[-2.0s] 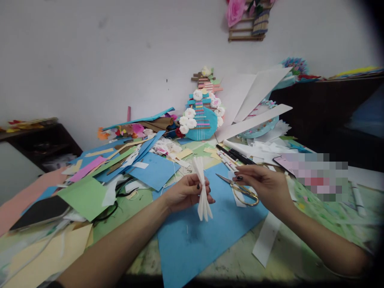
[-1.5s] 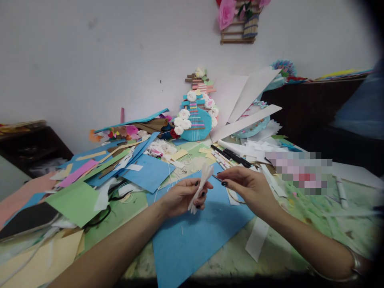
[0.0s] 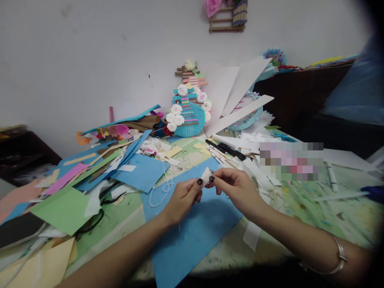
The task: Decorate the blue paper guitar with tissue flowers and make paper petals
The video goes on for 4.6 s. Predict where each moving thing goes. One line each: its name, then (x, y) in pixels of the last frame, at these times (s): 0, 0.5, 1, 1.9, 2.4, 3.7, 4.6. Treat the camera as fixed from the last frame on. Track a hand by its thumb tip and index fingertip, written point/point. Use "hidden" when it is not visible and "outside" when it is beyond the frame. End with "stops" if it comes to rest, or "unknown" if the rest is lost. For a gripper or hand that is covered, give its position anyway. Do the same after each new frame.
white folded tissue petal bundle: (205, 179) (205, 181) (205, 181) (202, 178) (203, 179) (202, 188) (201, 177)
left hand: (203, 179)/(208, 193) (204, 184)/(208, 194) (205, 185)/(207, 196) (203, 184)/(199, 193) (204, 187)/(199, 196) (200, 195)/(204, 191) (190, 183)/(190, 172)
right hand: (212, 180)/(212, 185) (212, 179)/(214, 179) (215, 179)/(214, 183) (214, 174)/(211, 178) (208, 183)/(212, 180) (212, 187)/(209, 179) (221, 178)/(212, 177)

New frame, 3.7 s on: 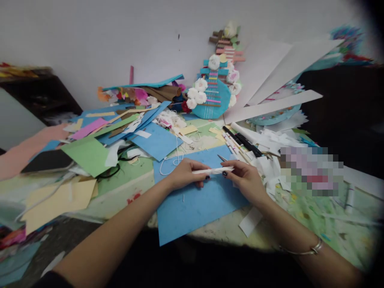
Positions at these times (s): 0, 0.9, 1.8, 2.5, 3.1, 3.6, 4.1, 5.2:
white folded tissue petal bundle: (212, 171) (215, 162) (212, 173) (197, 156) (201, 160) stops
gold-handled scissors: (227, 162) (227, 162) hidden (243, 153) (234, 173) (231, 176) (231, 176) (229, 186)
left hand: (210, 177)/(214, 174) (204, 164)/(206, 154) (225, 158)/(219, 171) (204, 137)/(203, 154) (210, 140)/(207, 159) (210, 139)/(208, 159) (211, 141)/(208, 158) (205, 139)/(205, 158)
right hand: (224, 173)/(221, 165) (234, 168)/(225, 164) (238, 157)/(227, 149) (245, 160)/(245, 152) (222, 181)/(222, 161) (221, 186)/(221, 166) (221, 185)/(220, 174) (223, 184)/(209, 193)

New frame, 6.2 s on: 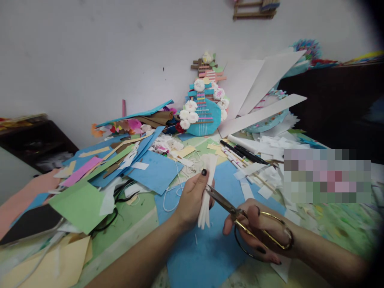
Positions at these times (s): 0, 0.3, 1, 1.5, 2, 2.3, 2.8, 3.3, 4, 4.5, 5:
white folded tissue petal bundle: (207, 193) (207, 192) (210, 186) (225, 197) (227, 202) (229, 201) (227, 202) (226, 206) stops
gold-handled scissors: (245, 218) (245, 220) (244, 194) (253, 181) stops
left hand: (209, 169)/(211, 190) (208, 168)/(212, 190) (211, 170)/(210, 180) (229, 191)/(224, 185) (232, 198)/(226, 193) (237, 204)/(222, 195) (224, 211)/(226, 202) (224, 208)/(227, 209) (224, 207)/(226, 206) (225, 212)/(227, 212) (226, 209)/(226, 205)
right hand: (245, 207)/(224, 235) (244, 212)/(224, 239) (234, 198)/(234, 192) (240, 198)/(235, 196) (235, 210)/(231, 207) (235, 205)/(230, 207) (234, 205)/(234, 209) (232, 208)/(230, 208) (231, 208)/(227, 206) stops

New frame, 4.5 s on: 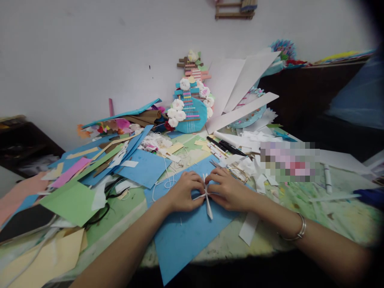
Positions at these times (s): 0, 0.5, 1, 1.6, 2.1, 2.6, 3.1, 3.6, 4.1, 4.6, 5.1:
white folded tissue petal bundle: (206, 194) (207, 193) (206, 191) (208, 190) (209, 191) (208, 193) (209, 198) (211, 203) (209, 193) stops
left hand: (204, 198)/(206, 197) (206, 195)/(206, 192) (203, 193)/(205, 193) (206, 191)/(206, 193) (206, 192)/(206, 193) (207, 192)/(208, 194) (208, 200)/(207, 202) (210, 204)/(209, 207) (209, 201)/(209, 192) (206, 193)/(205, 197) (209, 200)/(212, 192)
right hand: (210, 195)/(206, 194) (211, 193)/(206, 194) (210, 194)/(208, 195) (211, 193)/(208, 190) (212, 191)/(212, 194) (209, 192)/(211, 194) (214, 199)/(216, 203) (214, 202)/(221, 209) (212, 191)/(206, 182) (209, 192)/(214, 196) (214, 186)/(214, 188)

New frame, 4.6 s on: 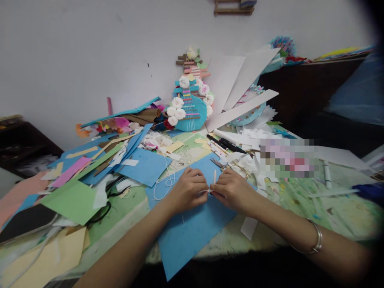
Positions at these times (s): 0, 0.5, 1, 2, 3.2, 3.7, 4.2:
left hand: (207, 191)/(206, 194) (210, 197)/(213, 189) (208, 190)/(208, 188) (209, 193)/(205, 196) (210, 200)/(205, 191) (208, 200)/(205, 189) (206, 192)/(204, 190)
right hand: (210, 190)/(215, 194) (215, 183)/(215, 185) (212, 191)/(210, 190) (213, 192)/(214, 194) (216, 192)/(209, 193) (215, 188)/(208, 188) (213, 188)/(210, 187)

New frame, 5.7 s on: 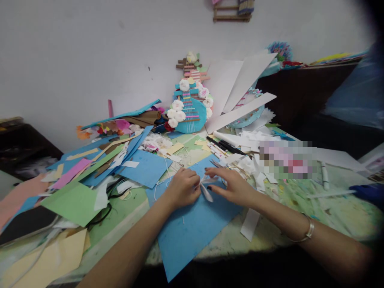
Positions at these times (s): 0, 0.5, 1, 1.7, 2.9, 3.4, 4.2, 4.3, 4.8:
white folded tissue petal bundle: (202, 186) (196, 183) (196, 183) (196, 183) (210, 167) (199, 187) (210, 195) (210, 195) (208, 191)
left hand: (198, 186)/(198, 189) (214, 187)/(214, 180) (210, 186)/(210, 182) (149, 178)/(149, 185) (156, 158)/(158, 173) (198, 184)/(202, 176) (198, 193)/(205, 174) (199, 193)/(205, 178) (200, 185)/(199, 180)
right hand: (211, 186)/(205, 177) (254, 153)/(213, 153) (246, 154)/(209, 157) (235, 165)/(230, 153) (226, 172)/(221, 172) (215, 184)/(210, 185) (220, 180)/(211, 183) (220, 179)/(210, 183) (212, 190)/(204, 186)

